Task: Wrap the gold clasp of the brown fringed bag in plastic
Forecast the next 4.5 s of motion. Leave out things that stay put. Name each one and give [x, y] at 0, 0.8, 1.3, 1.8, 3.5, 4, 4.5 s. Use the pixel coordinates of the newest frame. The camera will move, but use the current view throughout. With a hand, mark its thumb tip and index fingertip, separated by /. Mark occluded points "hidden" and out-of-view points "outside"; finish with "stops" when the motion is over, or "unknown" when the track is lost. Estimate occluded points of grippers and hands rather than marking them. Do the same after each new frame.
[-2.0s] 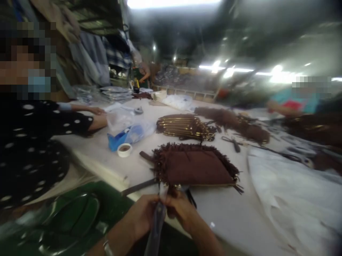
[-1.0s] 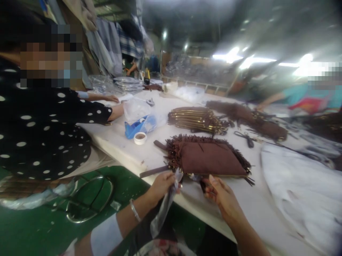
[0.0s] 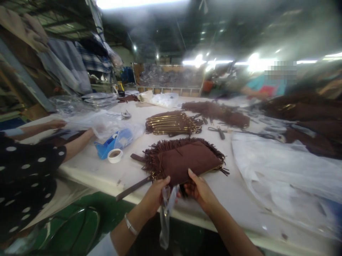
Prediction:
brown fringed bag: [184, 159] [181, 162] [214, 141] hidden hidden hidden hidden
brown fringed bag: hidden hidden hidden [183, 157] [181, 163] [185, 164] [185, 164]
right hand: [188, 171]/[184, 177] [193, 181]/[189, 172] [254, 126]/[253, 128] [217, 146]/[214, 146] [156, 187]/[160, 181] unknown

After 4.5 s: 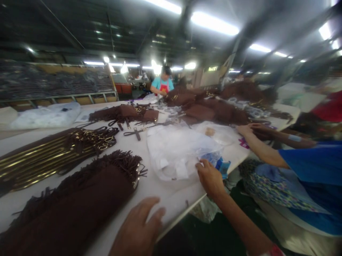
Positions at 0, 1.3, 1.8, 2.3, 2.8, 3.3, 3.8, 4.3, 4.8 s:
brown fringed bag: [72, 210] [72, 210] [72, 210] [72, 210] [66, 221] [53, 231] [53, 231] [53, 227] [58, 224]
small clear plastic sleeve: hidden [185, 173] [144, 208] outside outside outside outside outside outside
right hand: [202, 168]/[197, 165] [192, 176]/[190, 177] [148, 199]/[151, 202] outside outside outside outside outside outside

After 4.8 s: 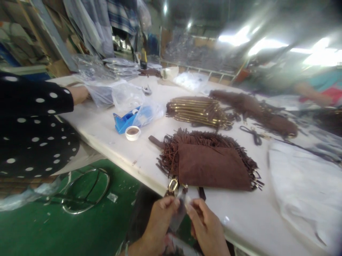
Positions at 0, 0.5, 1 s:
small clear plastic sleeve: [180, 211] [182, 205] [183, 205]
left hand: [181, 200]/[182, 208] [179, 196]/[183, 199] [183, 189]/[182, 193]
right hand: [188, 204]/[188, 210] [191, 193]/[191, 203] [192, 193]/[191, 195]

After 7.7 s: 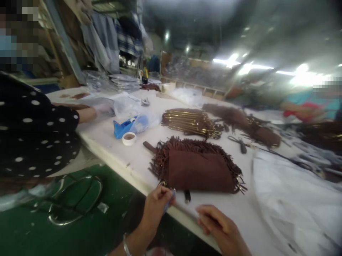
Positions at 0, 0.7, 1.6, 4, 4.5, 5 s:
small clear plastic sleeve: [172, 201] [172, 196] [169, 208] [179, 227] [184, 229] [182, 228]
left hand: [173, 190]/[172, 194] [172, 196]/[173, 199] [174, 194]/[173, 197] [176, 211]/[177, 209] [178, 217]/[181, 216] [181, 220]/[181, 217]

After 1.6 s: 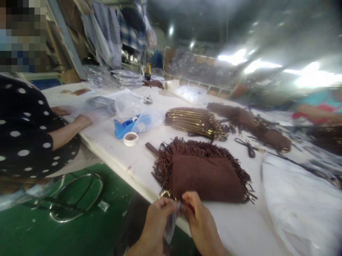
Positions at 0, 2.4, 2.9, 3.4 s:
brown fringed bag: [204, 175] [204, 180] stops
small clear plastic sleeve: [172, 221] [183, 245] [189, 248] [186, 245]
left hand: [178, 205]/[176, 207] [180, 224]/[181, 222] [182, 232]/[185, 230] [185, 236]/[184, 231]
right hand: [184, 204]/[183, 201] [186, 227]/[183, 219] [189, 241]/[187, 225] [182, 239]/[186, 233]

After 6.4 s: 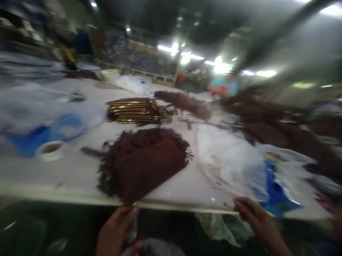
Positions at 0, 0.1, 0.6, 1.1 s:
brown fringed bag: hidden [153, 162] [145, 163] [143, 163]
small clear plastic sleeve: hidden [132, 224] [126, 227] [126, 230]
right hand: [234, 207]/[232, 207] [200, 206]/[198, 204] [132, 212]/[128, 219] [135, 211]/[128, 219]

